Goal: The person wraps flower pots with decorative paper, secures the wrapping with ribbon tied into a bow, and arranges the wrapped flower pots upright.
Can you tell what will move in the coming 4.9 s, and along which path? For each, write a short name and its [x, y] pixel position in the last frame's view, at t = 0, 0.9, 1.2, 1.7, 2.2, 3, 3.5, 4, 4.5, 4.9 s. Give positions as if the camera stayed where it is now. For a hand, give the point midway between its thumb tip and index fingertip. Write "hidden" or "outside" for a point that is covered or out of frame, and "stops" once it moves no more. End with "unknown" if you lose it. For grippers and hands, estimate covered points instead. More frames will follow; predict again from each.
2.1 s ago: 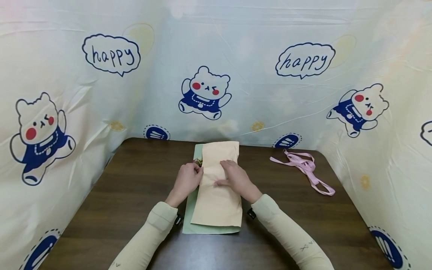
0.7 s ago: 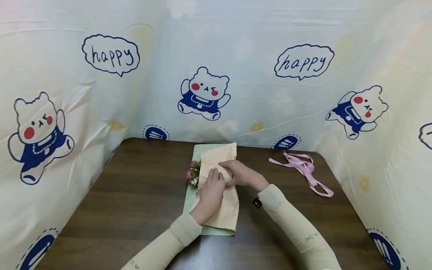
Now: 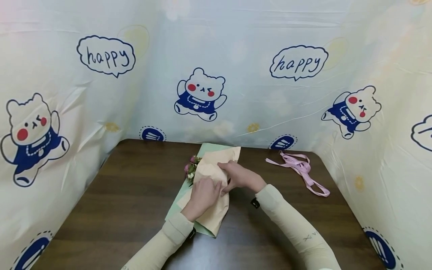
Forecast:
peach and green wrapping paper: [209, 187] [214, 175] [218, 174] [216, 175] [215, 176] [222, 176] stops
small pot of pink flowers: [196, 170] [217, 157] [225, 156] [219, 156] [217, 156] [221, 156] [223, 156] stops
right hand: [211, 183] [221, 182] [226, 180] [221, 179] [221, 179] [224, 178] [227, 179] [230, 179] [222, 172] [220, 175]

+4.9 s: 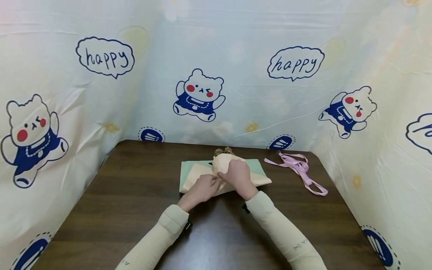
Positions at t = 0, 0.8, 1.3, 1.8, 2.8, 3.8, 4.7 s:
left hand: [212, 183] [185, 176] [176, 176] [177, 178] [174, 173] [177, 184] [178, 180]

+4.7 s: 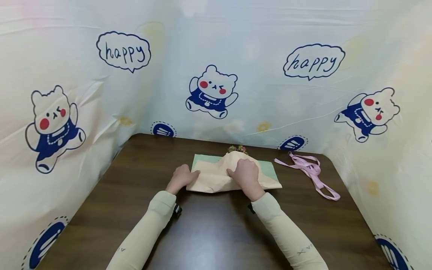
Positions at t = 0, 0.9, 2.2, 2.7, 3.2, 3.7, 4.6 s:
left hand: [188, 175] [187, 176] [192, 176] [189, 174] [185, 177] [197, 174] [201, 176]

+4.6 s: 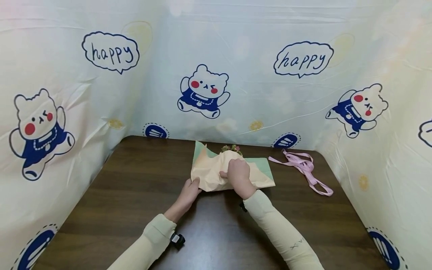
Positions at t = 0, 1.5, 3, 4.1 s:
small pot of pink flowers: [231, 152] [226, 152] [220, 151] [218, 149]
left hand: [195, 177] [201, 179] [205, 162] [212, 170]

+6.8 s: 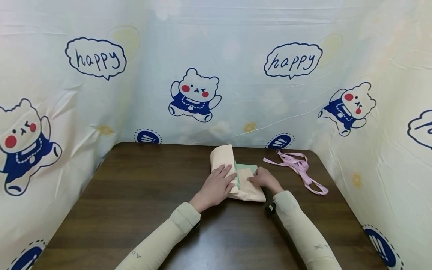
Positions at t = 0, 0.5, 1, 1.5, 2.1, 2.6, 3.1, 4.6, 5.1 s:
peach and green wrapping paper: [234, 177] [235, 178] [234, 177] [234, 177] [235, 176] [236, 176] [233, 175] [225, 172] [226, 173]
right hand: [247, 181] [252, 180] [249, 179] [249, 179] [248, 183] [248, 184] [243, 178] [233, 177] [230, 177]

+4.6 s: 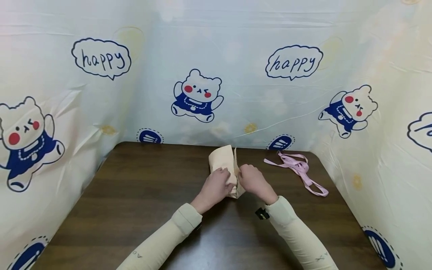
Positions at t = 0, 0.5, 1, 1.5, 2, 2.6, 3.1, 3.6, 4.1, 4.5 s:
left hand: [225, 184] [225, 179] [221, 177] [220, 177] [211, 172] [209, 169] [211, 172] [217, 180] stops
right hand: [234, 177] [231, 177] [226, 177] [226, 176] [224, 171] [219, 174] [215, 175] [214, 176] stops

